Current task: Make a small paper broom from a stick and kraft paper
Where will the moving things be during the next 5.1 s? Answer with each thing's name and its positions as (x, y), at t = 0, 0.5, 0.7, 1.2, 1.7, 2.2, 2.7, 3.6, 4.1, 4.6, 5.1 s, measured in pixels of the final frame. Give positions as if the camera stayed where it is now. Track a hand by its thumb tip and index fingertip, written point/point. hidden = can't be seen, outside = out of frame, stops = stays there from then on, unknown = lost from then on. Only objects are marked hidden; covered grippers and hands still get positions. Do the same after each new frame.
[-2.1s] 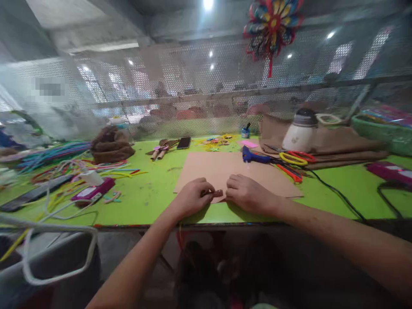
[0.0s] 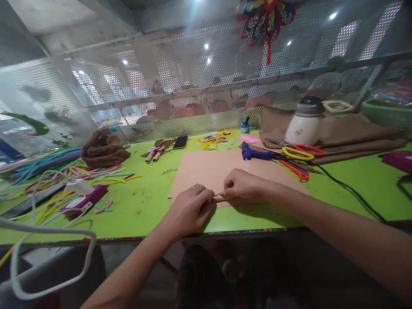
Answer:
left hand: (214, 202)/(215, 203) (213, 202)/(220, 200) (213, 202)/(219, 200) (213, 201)/(221, 199) (214, 201)/(220, 199) (215, 201)/(220, 201) (214, 200)/(218, 201) (215, 200)/(217, 197) (216, 196)/(216, 197) (215, 193)/(216, 195) (215, 193)/(217, 194)
right hand: (226, 195)/(231, 200) (222, 196)/(230, 199) (231, 194)/(231, 195) (227, 194)/(219, 189) (227, 195)/(224, 191) (242, 197)/(237, 197) (235, 197)/(238, 197) (237, 195)/(240, 198) (235, 194)/(239, 199) (234, 188)/(230, 191) (232, 187)/(236, 195)

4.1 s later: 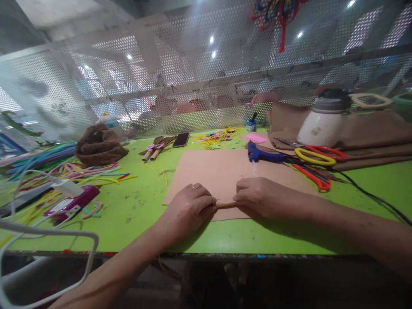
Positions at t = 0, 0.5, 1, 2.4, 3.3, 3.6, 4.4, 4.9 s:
right hand: (239, 204)/(244, 210) (239, 197)/(234, 200) (236, 196)/(241, 206) (237, 202)/(240, 206) (234, 199)/(237, 206) (235, 197)/(231, 194) (236, 199)/(235, 206) (262, 201)/(260, 203)

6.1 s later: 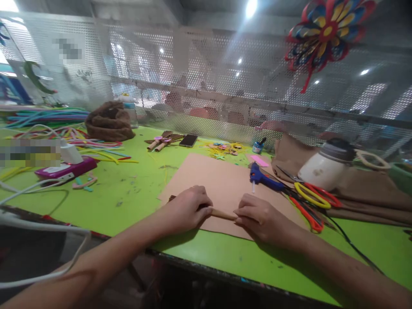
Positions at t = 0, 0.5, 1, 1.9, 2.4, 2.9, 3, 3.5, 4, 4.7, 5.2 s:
left hand: (212, 209)/(213, 213) (212, 212)/(212, 214) (212, 215)/(207, 217) (213, 213)/(212, 215) (214, 214)/(212, 215) (216, 220)/(216, 214) (216, 220)/(218, 209) (214, 212)/(215, 211) (215, 212)/(214, 215) (215, 211)/(214, 214) (214, 211)/(221, 202)
right hand: (238, 220)/(239, 225) (237, 217)/(231, 216) (236, 222)/(234, 228) (240, 221)/(237, 223) (243, 224)/(236, 217) (242, 219)/(239, 224) (241, 218)/(239, 224) (244, 215)/(242, 219) (244, 214)/(242, 220) (246, 220)/(248, 227) (247, 221)/(247, 228)

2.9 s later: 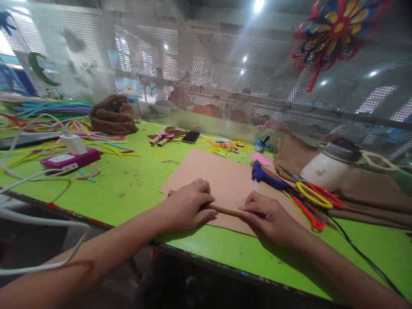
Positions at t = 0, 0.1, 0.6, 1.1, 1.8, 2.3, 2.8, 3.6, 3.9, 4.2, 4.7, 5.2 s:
left hand: (217, 214)/(216, 209) (217, 214)/(219, 204) (215, 207)/(216, 205) (216, 207)/(215, 210) (216, 205)/(214, 209) (215, 205)/(222, 197) (216, 207)/(219, 208) (219, 203)/(215, 206) (220, 205)/(214, 208) (216, 205)/(209, 211) (217, 204)/(212, 207) (217, 207)/(214, 206)
right hand: (243, 214)/(239, 219) (242, 213)/(239, 219) (244, 211)/(242, 214) (245, 210)/(243, 216) (247, 215)/(248, 223) (248, 217)/(247, 223) (248, 215)/(244, 216) (253, 209)/(254, 213) (253, 211)/(255, 218) (253, 216)/(253, 220) (253, 215)/(253, 223) (252, 214)/(252, 216)

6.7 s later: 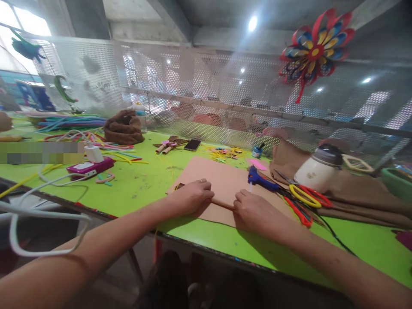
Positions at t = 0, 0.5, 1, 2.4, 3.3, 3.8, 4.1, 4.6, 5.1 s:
rolled kraft paper broom: (215, 201) (220, 196) (232, 170) (227, 178) (215, 167) (215, 166) (217, 168) stops
left hand: (212, 199)/(209, 203) (217, 185)/(221, 180) (235, 172)/(241, 169) (231, 171)/(231, 175) (214, 159)/(216, 161) (214, 158)/(215, 159) (217, 159)/(219, 161) (218, 160)/(218, 165) (216, 161)/(216, 165)
right hand: (240, 212)/(240, 215) (238, 202)/(241, 210) (247, 185)/(243, 197) (233, 201)/(232, 211) (232, 206)/(234, 225) (243, 200)/(241, 199) (239, 205)/(232, 204) (239, 208)/(232, 211) (238, 214)/(230, 217)

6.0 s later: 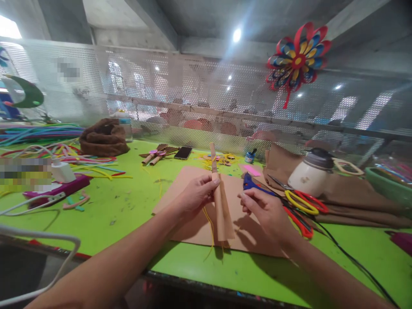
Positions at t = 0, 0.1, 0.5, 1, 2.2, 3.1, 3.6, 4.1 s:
rolled kraft paper broom: (219, 195) (220, 196) (212, 183) (212, 183) (213, 187) (214, 187) (218, 190) (218, 189)
blue hot glue gun: (253, 185) (253, 185) (253, 185) (253, 185) (253, 185) (264, 167) (260, 173) (260, 175)
left hand: (223, 182)/(224, 184) (225, 183)/(226, 185) (217, 177)/(216, 178) (217, 178)/(219, 178) (218, 183)/(217, 186) (218, 181)/(218, 186) (222, 185)/(221, 189) (222, 184)/(222, 190)
right hand: (243, 196)/(240, 201) (234, 199)/(232, 208) (212, 214)/(223, 219) (212, 213)/(221, 218) (245, 185)/(246, 194) (269, 175)/(260, 182) (262, 181)/(261, 196) (263, 182)/(265, 199)

